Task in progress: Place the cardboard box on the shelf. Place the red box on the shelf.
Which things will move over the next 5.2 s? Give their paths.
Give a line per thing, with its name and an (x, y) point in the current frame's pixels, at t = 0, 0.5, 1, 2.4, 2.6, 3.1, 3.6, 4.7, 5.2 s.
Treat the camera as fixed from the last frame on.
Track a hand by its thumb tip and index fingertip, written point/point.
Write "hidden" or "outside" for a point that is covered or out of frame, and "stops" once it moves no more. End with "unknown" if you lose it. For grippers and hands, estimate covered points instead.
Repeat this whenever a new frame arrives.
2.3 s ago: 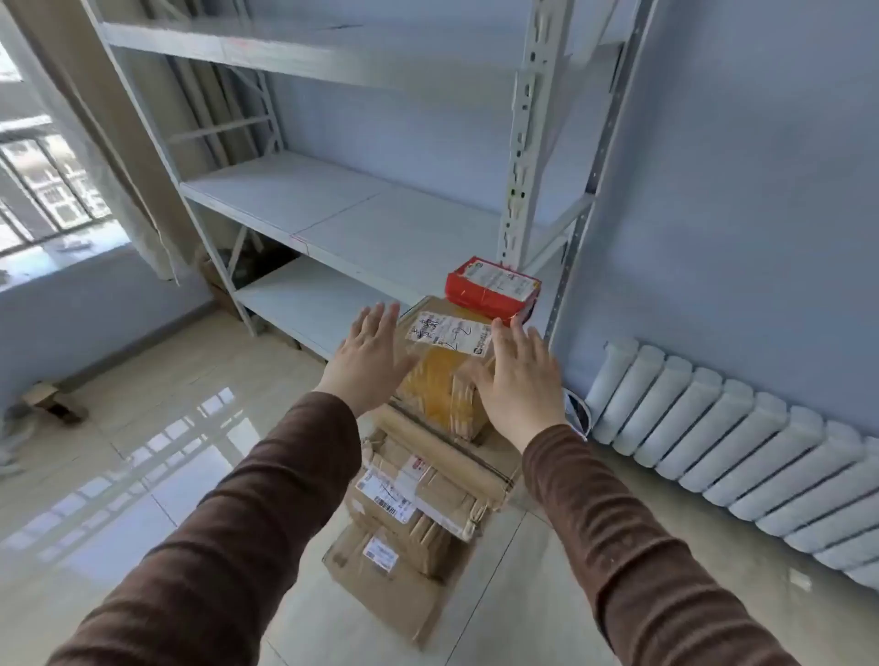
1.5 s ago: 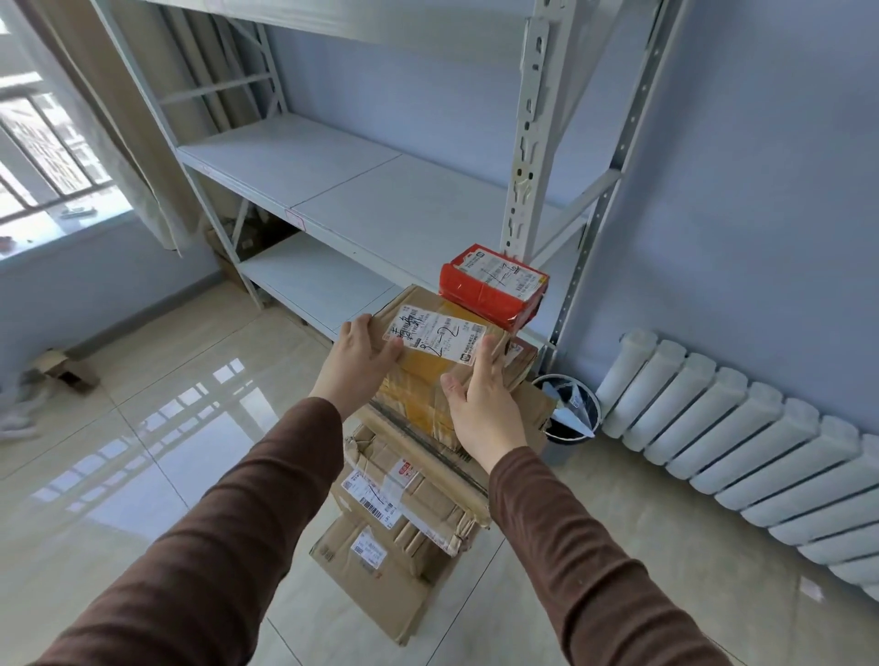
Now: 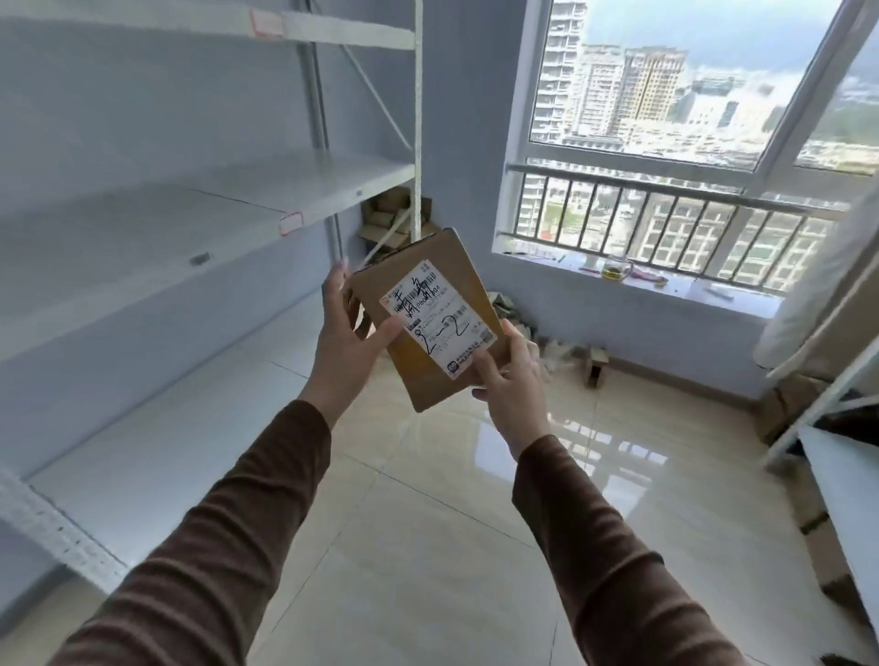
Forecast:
cardboard box with yellow tape: (429, 319) (223, 268) (40, 274) outside outside outside outside stops
left hand: (400, 320)/(354, 264) (227, 284)/(158, 237) (31, 308)/outside outside outside outside (31, 286)/outside outside/(790, 622) outside
right hand: (480, 348)/(501, 319) (284, 292)/(277, 276) (104, 291)/(94, 274) (16, 271)/(28, 254) (6, 266)/(22, 249) (4, 263)/(17, 242) (84, 268)/(101, 231) outside unknown

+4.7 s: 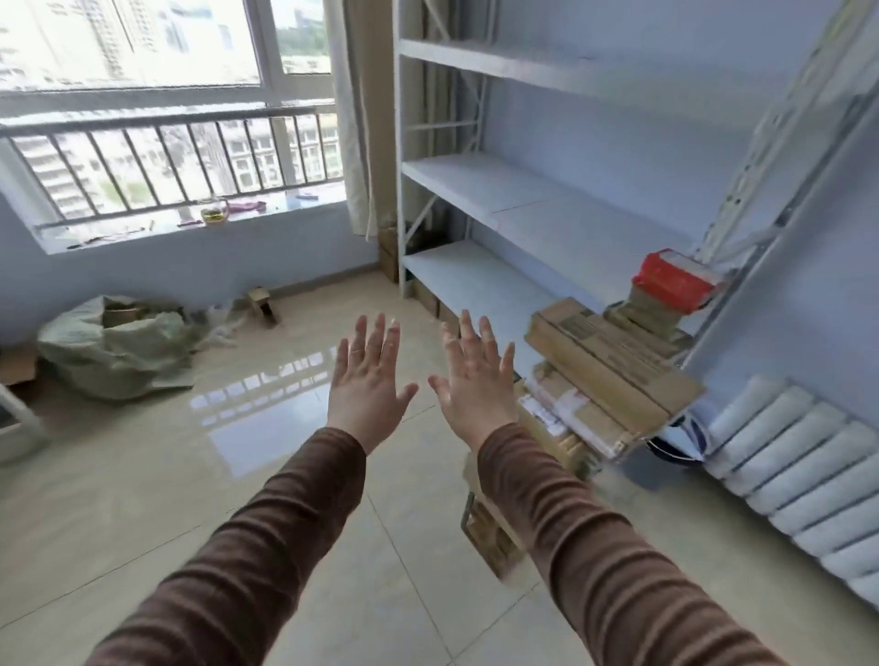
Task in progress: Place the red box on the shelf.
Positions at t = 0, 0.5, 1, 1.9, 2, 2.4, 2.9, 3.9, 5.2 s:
red box with white label: (676, 280) (676, 280) (676, 280) (678, 254) (659, 243) (477, 222) (74, 280) hidden hidden
left hand: (415, 377)/(389, 318) (614, 355)/(602, 302) (674, 297)/(654, 253) (665, 251)/(645, 243) (644, 243)/(627, 235) (452, 231)/(439, 231) (53, 288)/outside unknown
right hand: (435, 370)/(448, 319) (643, 351)/(669, 315) (707, 294)/(740, 276) (710, 263)/(704, 260) (691, 252)/(688, 247) (508, 217)/(512, 199) (131, 243)/(107, 217) unknown

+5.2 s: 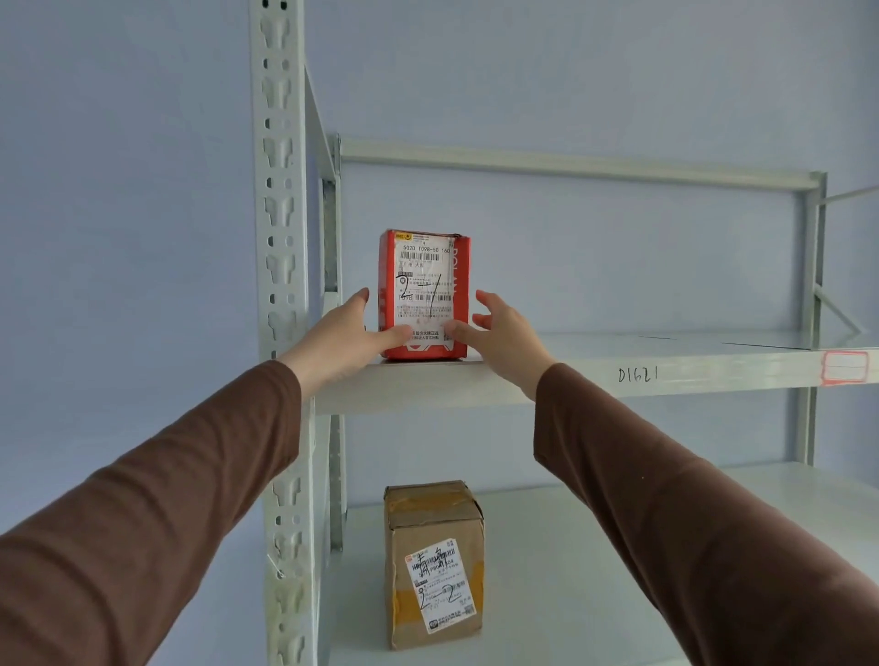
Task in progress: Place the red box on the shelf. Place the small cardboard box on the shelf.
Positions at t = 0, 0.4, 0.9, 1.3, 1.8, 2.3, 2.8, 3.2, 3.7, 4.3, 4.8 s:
red box with white label: (424, 295) (417, 299) (416, 299) (414, 311) stops
left hand: (414, 325)/(368, 283) (409, 327)/(391, 299) (406, 326)/(388, 305) (411, 312)/(355, 259) (510, 375)/(497, 305) unknown
right hand: (446, 320)/(477, 290) (432, 323)/(445, 298) (433, 325)/(445, 303) (438, 312)/(472, 282) (536, 388)/(561, 328) unknown

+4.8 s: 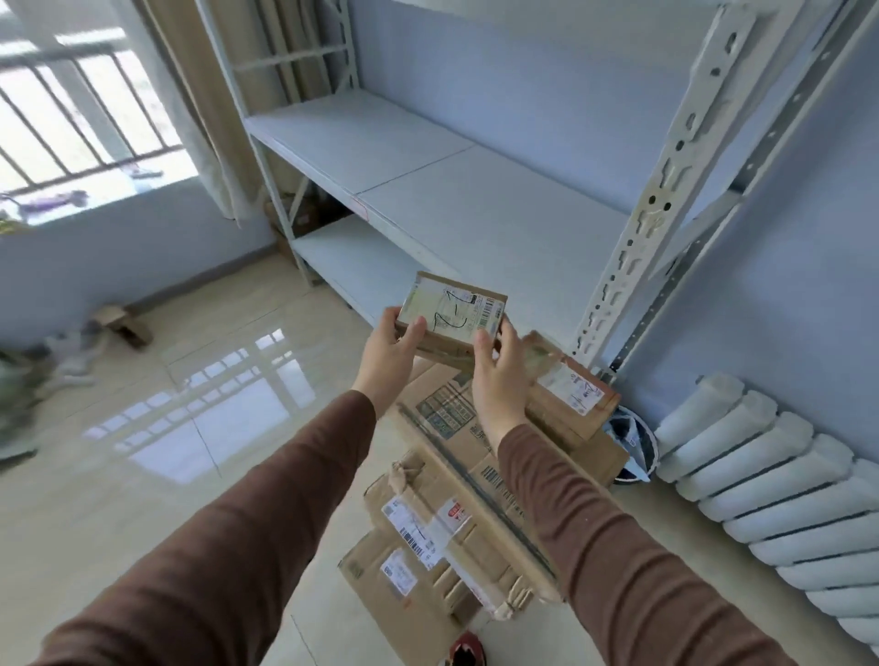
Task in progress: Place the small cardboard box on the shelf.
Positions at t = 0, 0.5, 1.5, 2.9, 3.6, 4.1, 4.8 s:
small cardboard box: (452, 316) outside hidden hidden hidden hidden hidden
left hand: (421, 317)/(418, 317) outside unknown
right hand: (483, 327)/(502, 312) outside unknown

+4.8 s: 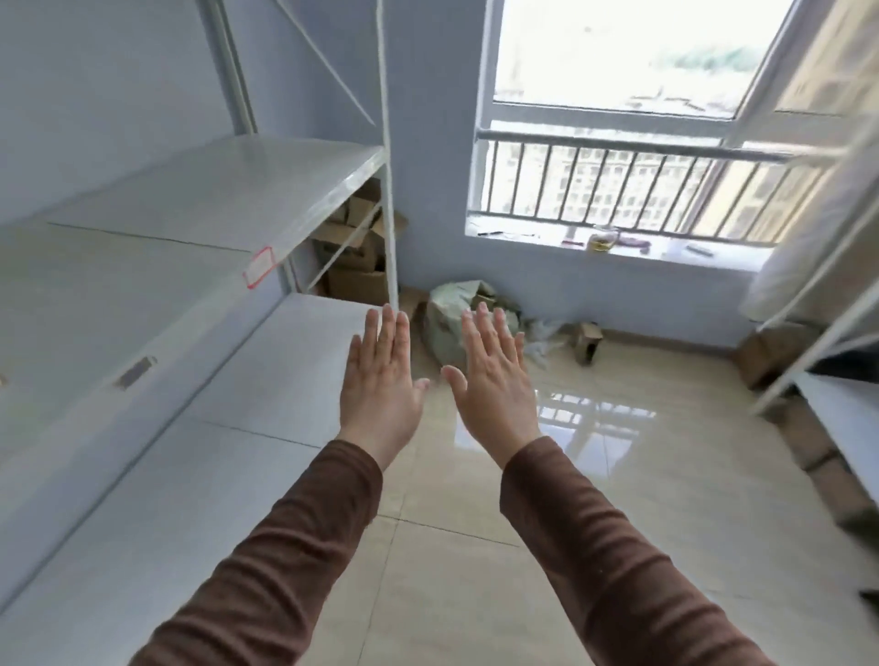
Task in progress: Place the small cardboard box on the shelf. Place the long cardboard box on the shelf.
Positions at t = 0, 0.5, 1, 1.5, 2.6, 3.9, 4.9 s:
long SukGarden cardboard box: hidden outside outside outside outside (628, 347) (152, 284)
left hand: (426, 367)/(394, 308) outside outside outside outside (695, 404)/(617, 381) (219, 326)/(141, 310)
right hand: (448, 362)/(470, 307) outside outside unknown

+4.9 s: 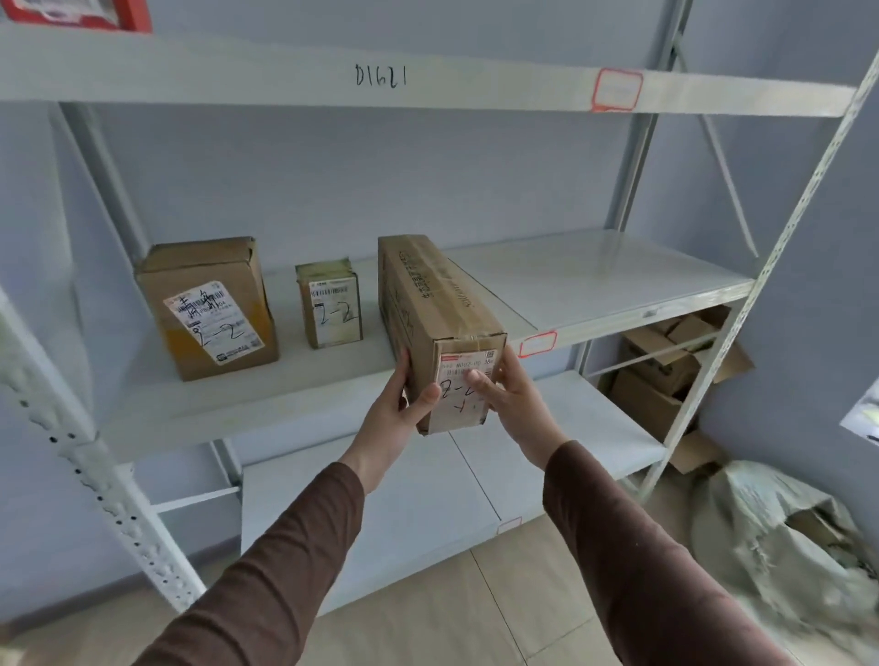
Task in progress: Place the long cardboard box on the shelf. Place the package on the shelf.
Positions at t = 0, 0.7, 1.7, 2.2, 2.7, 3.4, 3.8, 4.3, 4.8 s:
long SukGarden cardboard box: (437, 327) (412, 277) (393, 259) (393, 259) (389, 261) (389, 261) hidden hidden hidden
left hand: (445, 380)/(418, 341) (424, 326)/(398, 292) (409, 315)/(379, 276) (406, 308)/(373, 278) (413, 313)/(371, 282) (504, 456)/(499, 392) outside unknown
right hand: (468, 367)/(473, 341) (440, 309)/(438, 295) (421, 303)/(424, 284) (419, 301)/(426, 279) (427, 304)/(445, 282) (523, 464)/(557, 425) outside unknown

